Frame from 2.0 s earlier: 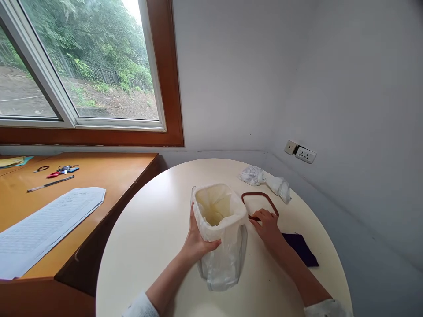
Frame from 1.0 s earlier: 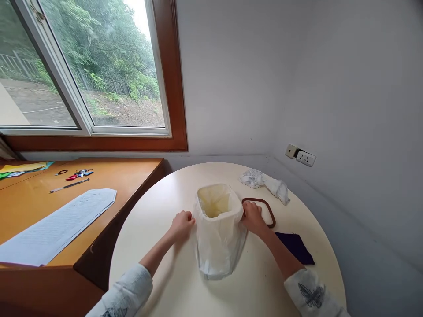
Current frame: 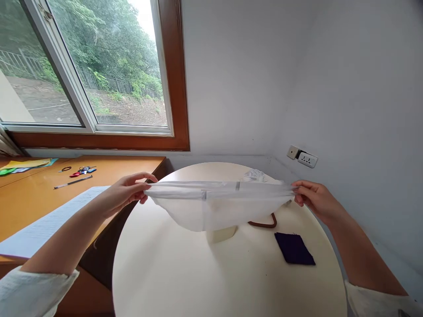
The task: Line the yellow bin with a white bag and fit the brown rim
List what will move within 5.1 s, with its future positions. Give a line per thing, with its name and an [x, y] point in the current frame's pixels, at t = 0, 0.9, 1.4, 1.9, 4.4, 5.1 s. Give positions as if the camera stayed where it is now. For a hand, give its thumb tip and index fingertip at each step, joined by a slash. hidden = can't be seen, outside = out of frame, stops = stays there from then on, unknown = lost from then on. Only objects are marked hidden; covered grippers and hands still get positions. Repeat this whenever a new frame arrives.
empty white plastic bag: [218, 203] [207, 157] [179, 134] [180, 201] [169, 204] [169, 204]
white plastic bag with paper scraps: [254, 176] [254, 176] [254, 176] [254, 176] [232, 175] [229, 183]
small yellow bin: [221, 226] [221, 226] [219, 214] [220, 212] [224, 219] [224, 219]
left hand: [154, 184]/[154, 184] [203, 113]/[199, 111] [154, 120]/[153, 118] [168, 205]/[161, 199] [222, 202]/[217, 191] [219, 195]/[211, 200]
right hand: [292, 188]/[291, 188] [241, 132]/[237, 138] [229, 225]/[227, 220] [228, 223]/[225, 216] [238, 150]/[239, 154] [229, 160]/[230, 164]

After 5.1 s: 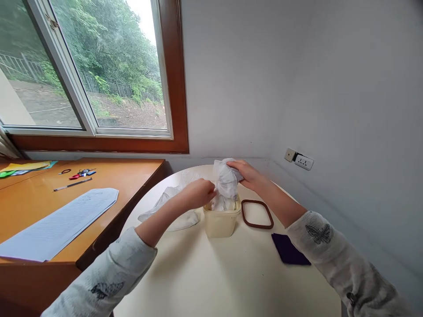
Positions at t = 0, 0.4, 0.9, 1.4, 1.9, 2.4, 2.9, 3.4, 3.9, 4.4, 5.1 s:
white plastic bag with paper scraps: [225, 184] [227, 183] [219, 182] [215, 185] [217, 188] [219, 189] [221, 194] [222, 195] [222, 195] [220, 195] [217, 184]
left hand: [217, 196]/[209, 201] [220, 192]/[218, 186] [214, 181]/[214, 185] [213, 181]/[210, 186] [217, 184]/[214, 185] [220, 189]/[214, 184] [219, 191]/[214, 186] [219, 191]/[215, 192] [217, 193]/[213, 202] [221, 192]/[207, 196] [208, 164]/[207, 169]
right hand: [226, 163]/[228, 166] [231, 159]/[234, 162] [242, 159]/[242, 161] [216, 186]/[217, 181] [220, 183]/[220, 188] [218, 183]/[221, 190] [223, 182]/[223, 186] [223, 182]/[224, 187] [224, 180]/[226, 187] [222, 182]/[223, 188] [221, 185]/[221, 175]

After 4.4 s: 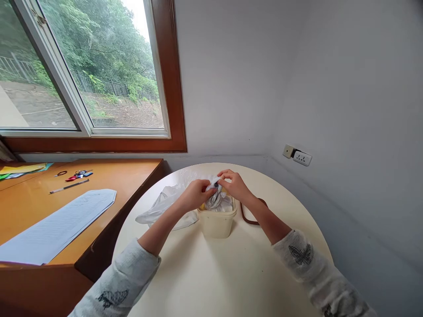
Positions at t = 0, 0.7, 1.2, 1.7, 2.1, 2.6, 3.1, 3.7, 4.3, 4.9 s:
white plastic bag with paper scraps: [217, 194] [214, 182] [222, 176] [219, 174] [208, 175] [209, 172] [212, 168] [208, 188] [182, 182] [173, 193]
left hand: [219, 190]/[204, 195] [204, 162]/[203, 167] [215, 178]/[211, 168] [207, 173]/[212, 177] [187, 159]/[200, 170] [200, 162]/[204, 167] [210, 185]/[204, 191] [201, 186]/[198, 176] [160, 150]/[163, 145] [177, 162]/[172, 168]
right hand: [220, 180]/[221, 186] [219, 183]/[218, 173] [219, 168]/[219, 169] [221, 160]/[220, 162] [225, 160]/[217, 159] [223, 163]/[221, 160] [233, 147]/[229, 145] [215, 174]/[212, 174] [218, 188]/[219, 188] [191, 207]/[200, 182]

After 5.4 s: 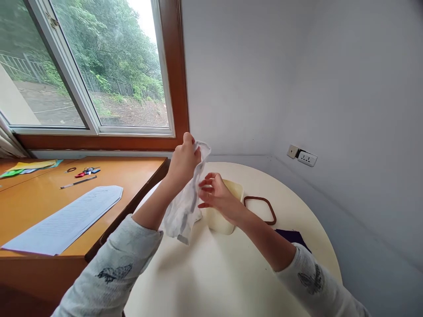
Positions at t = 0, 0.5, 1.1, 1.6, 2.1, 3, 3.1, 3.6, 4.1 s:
white plastic bag with paper scraps: [186, 198] [194, 209] [215, 206] [225, 211] [221, 216] [217, 193] [218, 191] [218, 178] [216, 170]
left hand: [198, 149]/[196, 144] [217, 172]/[202, 169] [199, 182]/[185, 178] [205, 181]/[204, 188] [208, 186]/[210, 188] [192, 182]/[192, 178] [190, 184]/[185, 182] [185, 160]/[186, 163] [175, 154]/[180, 150]
right hand: [197, 192]/[203, 181] [230, 176]/[223, 176] [253, 170]/[249, 172] [244, 165]/[242, 167] [240, 185]/[242, 190] [251, 178]/[253, 175] [253, 180]/[261, 178] [258, 154]/[256, 155] [260, 147]/[258, 150]

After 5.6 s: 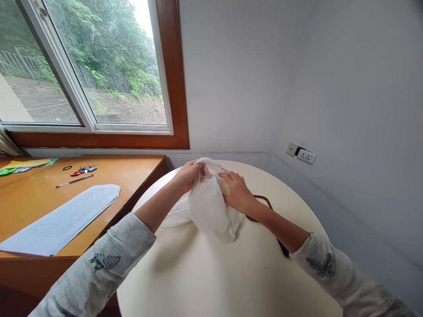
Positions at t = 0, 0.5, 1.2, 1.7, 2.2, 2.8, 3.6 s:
white plastic bag with paper scraps: [213, 202] [211, 194] [206, 206] [212, 215] [228, 228] stops
small yellow bin: [219, 204] [210, 205] [210, 205] [208, 208] [224, 213] [225, 214] [227, 218]
left hand: [209, 166]/[208, 166] [193, 159]/[193, 159] [173, 183]/[165, 178] [206, 216]/[211, 209] [212, 222]/[215, 224] [208, 259]/[222, 247] [211, 234]/[209, 244]
right hand: [220, 193]/[216, 177] [247, 171]/[242, 175] [255, 189]/[249, 189] [219, 183]/[219, 179] [236, 181]/[238, 186] [246, 179]/[246, 170] [253, 222]/[255, 226]

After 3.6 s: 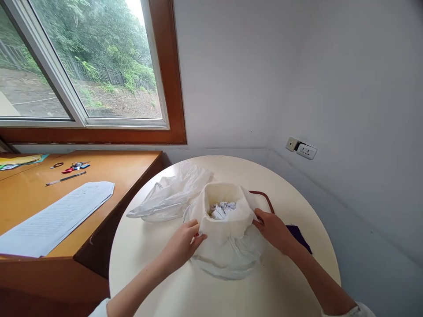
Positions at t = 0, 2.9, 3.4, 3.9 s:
right hand: [251, 220]/[254, 224] [234, 247]/[225, 208] [228, 246]/[223, 210] [237, 245]/[236, 196]

